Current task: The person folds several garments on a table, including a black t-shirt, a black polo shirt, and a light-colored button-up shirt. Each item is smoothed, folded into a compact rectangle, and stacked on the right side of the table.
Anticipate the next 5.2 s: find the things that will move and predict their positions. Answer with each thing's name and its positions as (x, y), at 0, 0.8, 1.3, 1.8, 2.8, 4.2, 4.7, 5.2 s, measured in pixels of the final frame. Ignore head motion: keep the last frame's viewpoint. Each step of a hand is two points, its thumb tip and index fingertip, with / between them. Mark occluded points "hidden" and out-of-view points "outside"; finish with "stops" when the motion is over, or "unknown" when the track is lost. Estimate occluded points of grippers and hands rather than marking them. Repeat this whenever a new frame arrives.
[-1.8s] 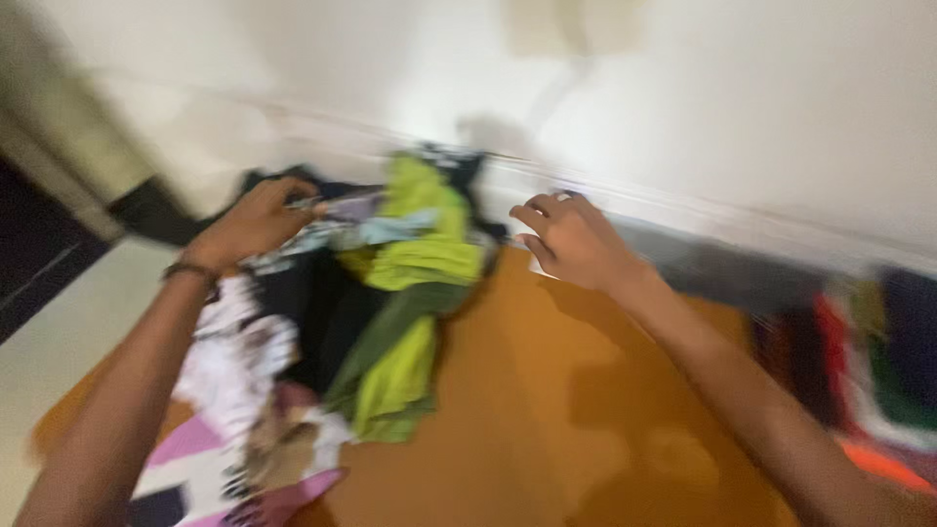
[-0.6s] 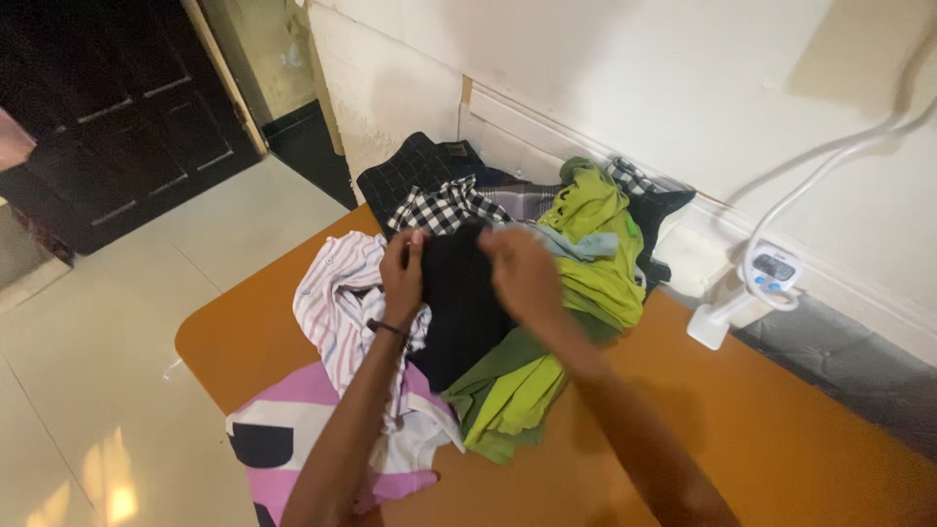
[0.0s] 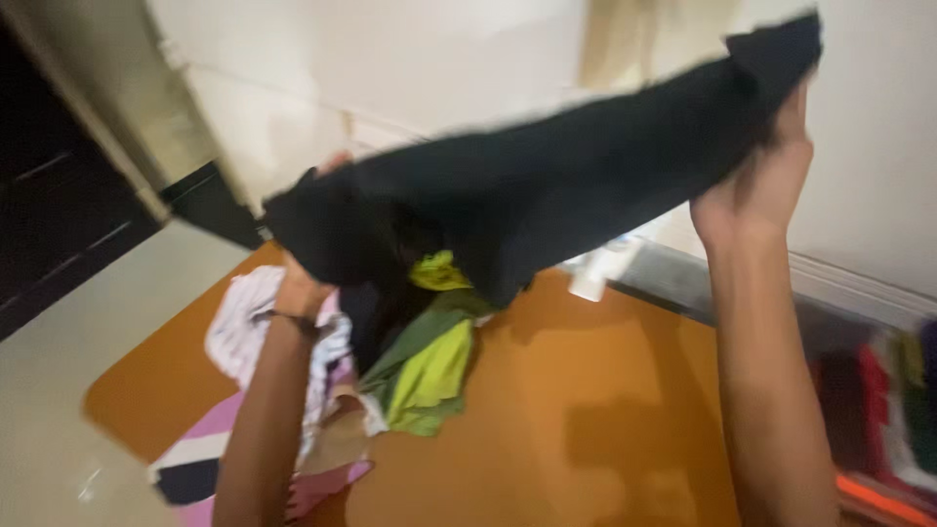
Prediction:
black t-shirt: (534, 183) (925, 381) outside (595, 405) (554, 447) (574, 375) (571, 398) (550, 435)
left hand: (336, 199)/(314, 169) (687, 443)/(683, 412) (579, 390)/(581, 385) (437, 242)/(423, 238) (449, 276)/(409, 292) (392, 437)/(377, 427) (356, 449)/(326, 425) (358, 450)/(339, 431)
right hand: (798, 79)/(765, 38) outside outside outside (771, 443)/(764, 433) (637, 516)/(651, 477) outside (543, 363)/(538, 337)

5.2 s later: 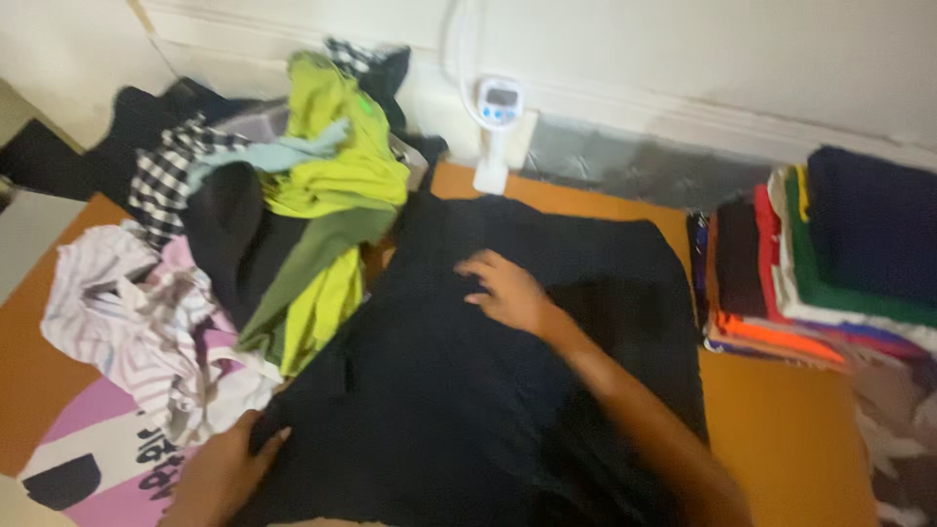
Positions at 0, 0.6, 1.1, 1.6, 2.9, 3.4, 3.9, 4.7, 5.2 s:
black t-shirt: (490, 366) (465, 337) (485, 330) (479, 335) (516, 320) (499, 314) (496, 319) (486, 329) (479, 337)
left hand: (284, 435)/(259, 418) (239, 404)/(225, 402) (381, 352)/(373, 339) (440, 301)/(422, 268) (480, 214)/(473, 195) (319, 370)/(265, 348) (338, 302)/(305, 291) (279, 416)/(237, 417) (215, 433)/(204, 417)
right hand: (469, 301)/(460, 273) (402, 134)/(393, 116) (468, 219)/(474, 208) (533, 262)/(537, 244) (644, 232)/(658, 217) (638, 514)/(619, 483) (649, 525)/(637, 488) outside/(649, 504) (717, 517)/(697, 504)

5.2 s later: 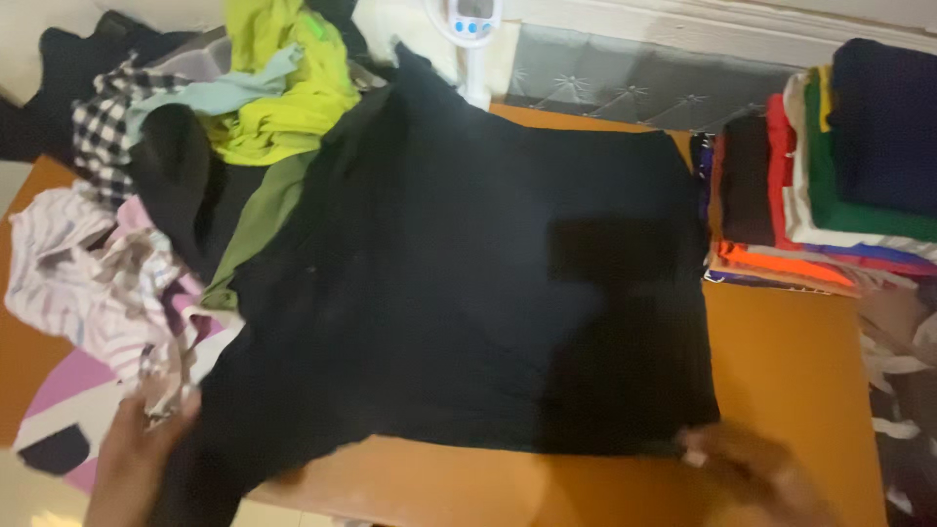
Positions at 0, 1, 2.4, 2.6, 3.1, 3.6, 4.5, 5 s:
black t-shirt: (468, 285) (514, 239) (488, 336) (491, 333) (507, 339) (496, 342) (490, 395) (502, 398)
left hand: (193, 399)/(182, 383) (304, 278)/(261, 283) (292, 267)/(279, 241) (326, 268)/(330, 241) (385, 185)/(374, 161) (330, 145)/(339, 154) (250, 391)/(250, 392) (295, 347)/(276, 337)
right hand: (713, 451)/(692, 438) (671, 358)/(726, 343) (632, 249)/(638, 219) (650, 244)/(645, 217) (651, 240)/(659, 226) (716, 272)/(725, 263) (700, 442)/(698, 428) (710, 416)/(728, 394)

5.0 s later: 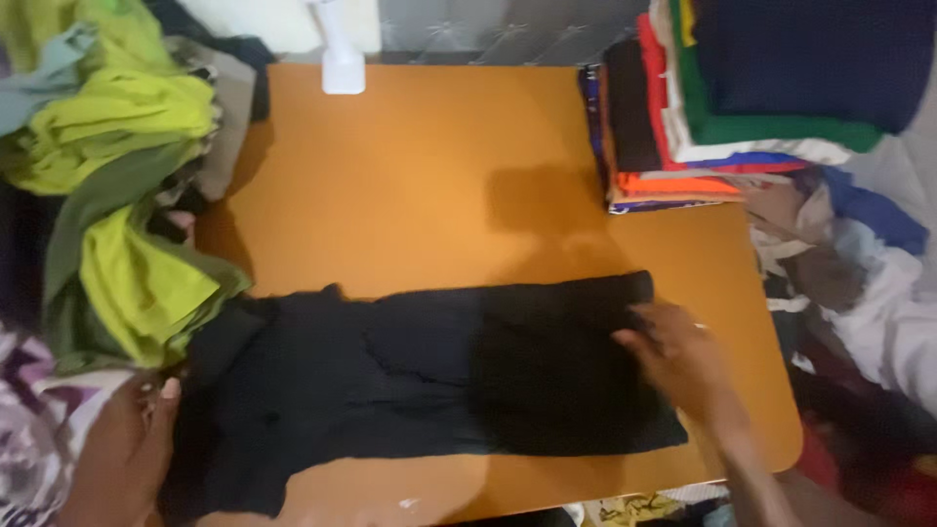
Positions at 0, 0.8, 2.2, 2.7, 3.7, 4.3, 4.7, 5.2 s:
black t-shirt: (425, 378) (426, 361) (491, 221) (466, 193) (442, 316) (456, 298) (441, 297) (440, 294)
left hand: (174, 388)/(150, 382) (220, 319)/(208, 320) (498, 402)/(512, 388) (455, 263)/(446, 267) (443, 223)/(416, 229) (516, 176)/(504, 166) (360, 154)/(337, 155) (375, 187)/(362, 194)
right hand: (621, 339)/(633, 314) (582, 300)/(593, 285) (652, 321)/(635, 313) (549, 210)/(567, 193) (530, 256)/(556, 269) (506, 264)/(504, 264) (467, 223)/(481, 208) (445, 211)/(455, 205)

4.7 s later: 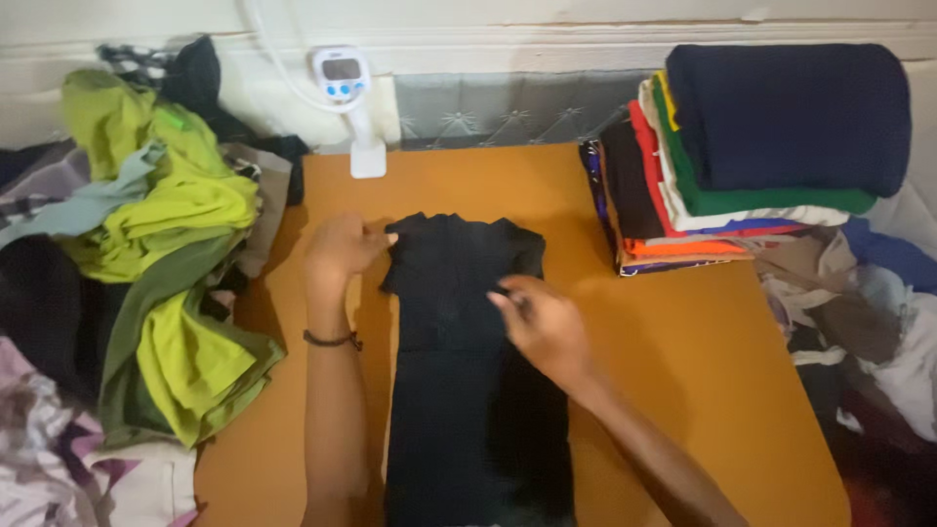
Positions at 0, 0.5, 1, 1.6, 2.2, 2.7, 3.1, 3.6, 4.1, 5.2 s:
black t-shirt: (471, 366) (471, 362) (466, 372) (466, 374) (455, 273) (454, 266) (456, 277) (458, 275) (461, 271) (742, 285)
left hand: (398, 236)/(377, 238) (409, 264)/(398, 270) (406, 271)/(397, 268) (381, 453)/(415, 445) (391, 245)/(381, 257) (385, 213)/(388, 241) (436, 235)/(421, 212) (445, 240)/(430, 214) (434, 239)/(386, 236) (670, 265)/(635, 212)
right hand: (495, 296)/(508, 282) (475, 286)/(483, 279) (569, 377)/(555, 346) (564, 429)/(531, 420) (517, 255)/(534, 270) (524, 222)/(524, 231) (471, 240)/(496, 209) (474, 242)/(497, 217) (482, 238)/(534, 242) (835, 307)/(853, 298)

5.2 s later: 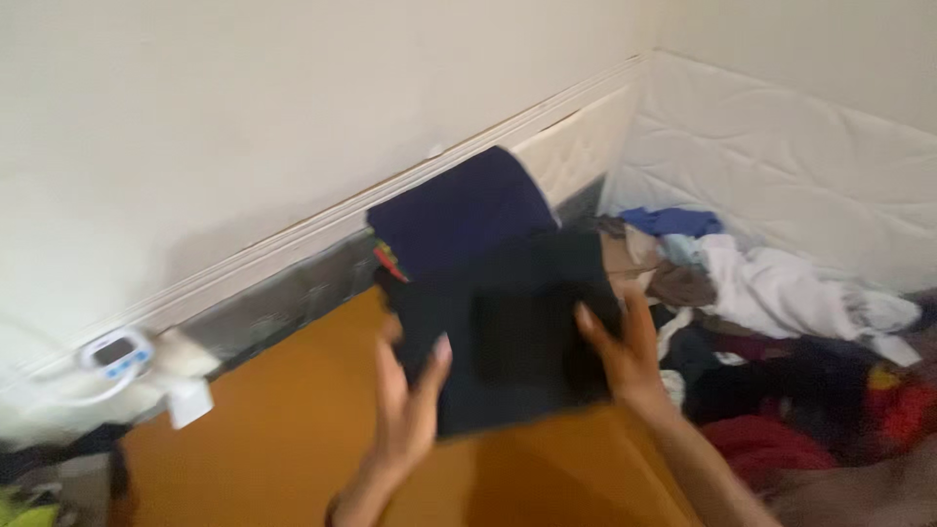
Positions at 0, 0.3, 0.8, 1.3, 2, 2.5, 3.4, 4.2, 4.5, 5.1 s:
black t-shirt: (505, 334) (474, 200) (459, 200) (474, 209) hidden hidden hidden (318, 355) stops
dark charcoal garment: outside outside outside outside outside outside outside (122, 471) outside outside
left hand: (443, 352)/(413, 320) (422, 198)/(399, 198) (402, 218)/(397, 209) (384, 217)/(357, 203) outside outside outside outside outside/(80, 500) outside
right hand: (579, 310)/(592, 294) (518, 156)/(527, 146) (495, 151)/(503, 142) (543, 183)/(552, 159) (81, 517)/(28, 514) outside outside (215, 235)/(226, 237) (307, 476)/(311, 414) (357, 441)/(325, 407)

